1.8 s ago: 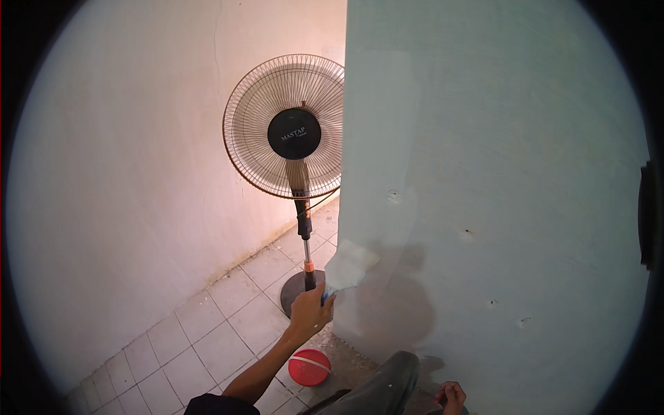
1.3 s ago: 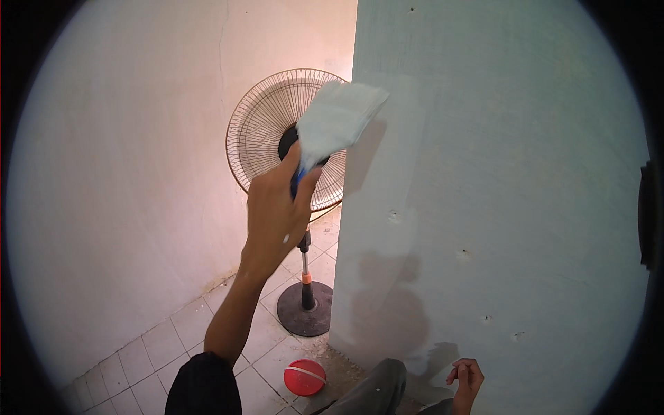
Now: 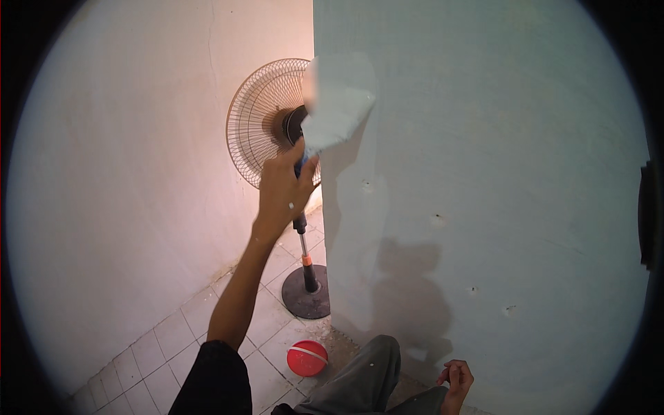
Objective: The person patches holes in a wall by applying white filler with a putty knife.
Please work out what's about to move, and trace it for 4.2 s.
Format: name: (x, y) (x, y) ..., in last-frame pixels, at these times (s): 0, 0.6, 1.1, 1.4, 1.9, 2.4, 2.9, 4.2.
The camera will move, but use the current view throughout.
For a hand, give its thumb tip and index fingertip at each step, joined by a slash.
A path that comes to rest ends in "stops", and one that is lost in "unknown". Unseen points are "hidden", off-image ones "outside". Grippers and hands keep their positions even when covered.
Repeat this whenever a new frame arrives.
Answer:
wide paintbrush with blue handle: (330, 122) (334, 288) (333, 302) (325, 304) (324, 278) (322, 288) (341, 300) (339, 117)
left hand: (314, 161)/(309, 144) (327, 305)/(320, 289) (324, 319)/(318, 308) (317, 318)/(313, 308) (314, 294)/(309, 279) (312, 306)/(305, 295) (337, 315)/(327, 314) (314, 139)/(307, 144)
right hand: (456, 365)/(447, 368) (441, 363)/(432, 368) (443, 364)/(434, 368) (446, 368)/(438, 371) (448, 371)/(440, 374) (452, 377)/(443, 380) (457, 383)/(447, 386) (455, 384)/(446, 386)

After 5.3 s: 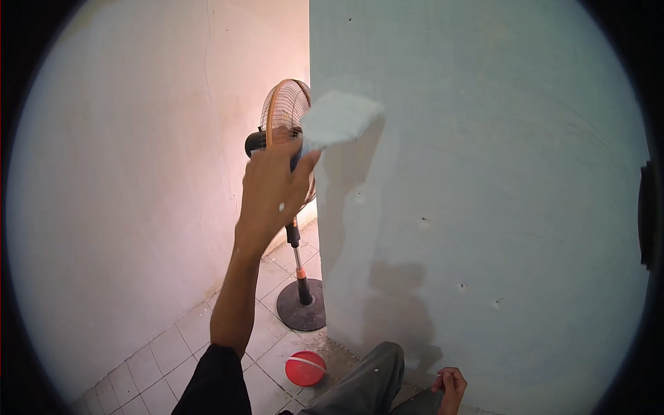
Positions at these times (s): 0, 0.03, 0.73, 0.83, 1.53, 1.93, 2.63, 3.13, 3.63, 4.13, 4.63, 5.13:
wide paintbrush with blue handle: (331, 126) (332, 118) (354, 266) (353, 286) (344, 321) (342, 306) (341, 172) (339, 94) (346, 195) (342, 291) (340, 312) (328, 299)
left hand: (316, 158)/(306, 163) (318, 147)/(307, 155) (344, 292)/(335, 282) (344, 308)/(336, 299) (338, 337)/(330, 336) (337, 319)/(330, 321) (326, 191)/(316, 193) (317, 114)/(311, 120) (335, 222)/(328, 220) (335, 311)/(328, 305) (334, 328)/(327, 324) (320, 311)/(314, 310)

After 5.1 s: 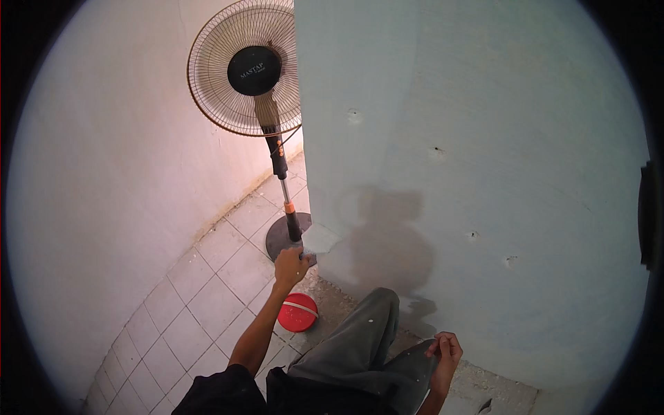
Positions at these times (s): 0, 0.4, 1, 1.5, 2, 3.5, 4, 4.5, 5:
wide paintbrush with blue handle: (316, 241) (301, 175) (310, 213) (312, 245) (309, 252) (328, 248) (325, 254) (331, 229) (317, 129)
left hand: (309, 255)/(301, 253) (288, 198)/(281, 185) (300, 236)/(294, 225) (305, 261)/(298, 253) (301, 266)/(295, 261) (321, 260)/(313, 260) (317, 268)/(311, 265) (322, 245)/(312, 247) (301, 164)/(294, 154)

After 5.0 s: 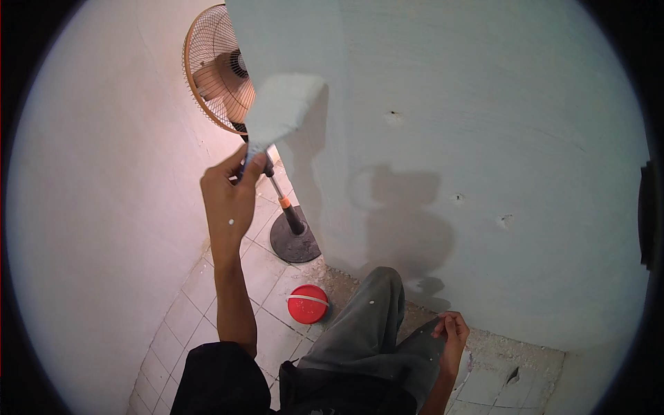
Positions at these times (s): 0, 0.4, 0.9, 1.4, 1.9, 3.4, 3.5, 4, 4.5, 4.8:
wide paintbrush with blue handle: (272, 120) (306, 174) (326, 241) (323, 246) (310, 212) (354, 257) (353, 256) (355, 237) (349, 183) (346, 127)
left hand: (261, 157)/(257, 149) (299, 204)/(288, 195) (320, 261)/(311, 255) (319, 265)/(311, 259) (303, 233)/(294, 225) (349, 270)/(350, 271) (349, 269)/(350, 270) (349, 248)/(350, 251) (338, 196)/(344, 202) (329, 139)/(340, 149)
right hand: (451, 315)/(441, 317) (447, 313)/(438, 316) (439, 308)/(431, 311) (446, 310)/(437, 314) (449, 312)/(439, 316) (454, 319)/(444, 322) stops

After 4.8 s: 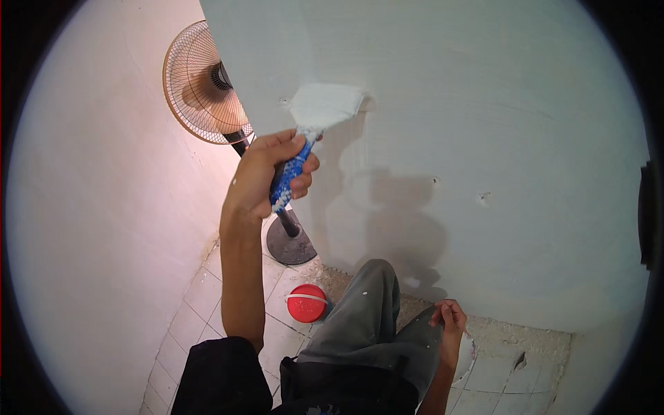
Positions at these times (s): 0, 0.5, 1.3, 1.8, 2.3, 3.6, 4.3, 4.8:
wide paintbrush with blue handle: (315, 121) (296, 51) outside outside (325, 94) (337, 229) (332, 185) (313, 202)
left hand: (301, 134)/(312, 142) (282, 65)/(295, 72) (249, 0)/(273, 8) (232, 13)/(257, 21) (314, 116)/(329, 129) (329, 241)/(330, 253) (325, 201)/(328, 211) (306, 228)/(308, 240)

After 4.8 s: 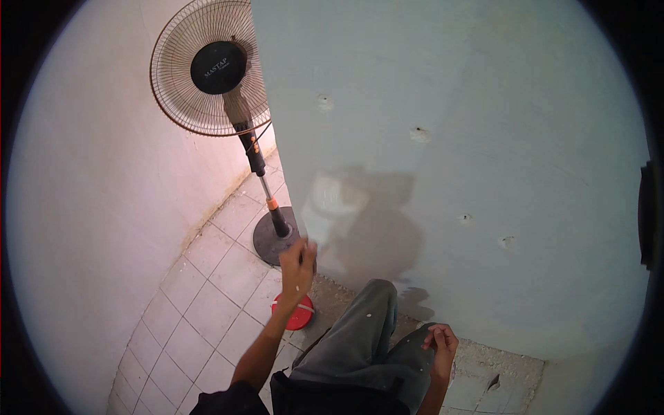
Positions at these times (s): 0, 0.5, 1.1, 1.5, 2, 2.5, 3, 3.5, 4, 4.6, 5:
wide paintbrush with blue handle: (325, 215) (324, 244) (347, 203) (343, 262) (315, 261) (274, 13) outside (355, 182) (332, 259) (274, 33) (305, 51)
left hand: (314, 243)/(314, 255) (313, 259)/(309, 266) (330, 226)/(332, 238) (335, 275)/(332, 279) (311, 281)/(299, 278) (260, 64)/(247, 66) (356, 35)/(328, 53) (348, 221)/(330, 198) (328, 280)/(319, 268) (269, 80)/(259, 73) (301, 100)/(288, 93)
right hand: (441, 327)/(431, 331) (435, 326)/(426, 329) (439, 330)/(430, 332) (442, 330)/(433, 333) (445, 329)/(435, 331) (440, 324)/(431, 327) (447, 325)/(438, 327) (442, 329)/(433, 332) (440, 327)/(431, 330) (433, 315)/(434, 306) (436, 312)/(427, 316)

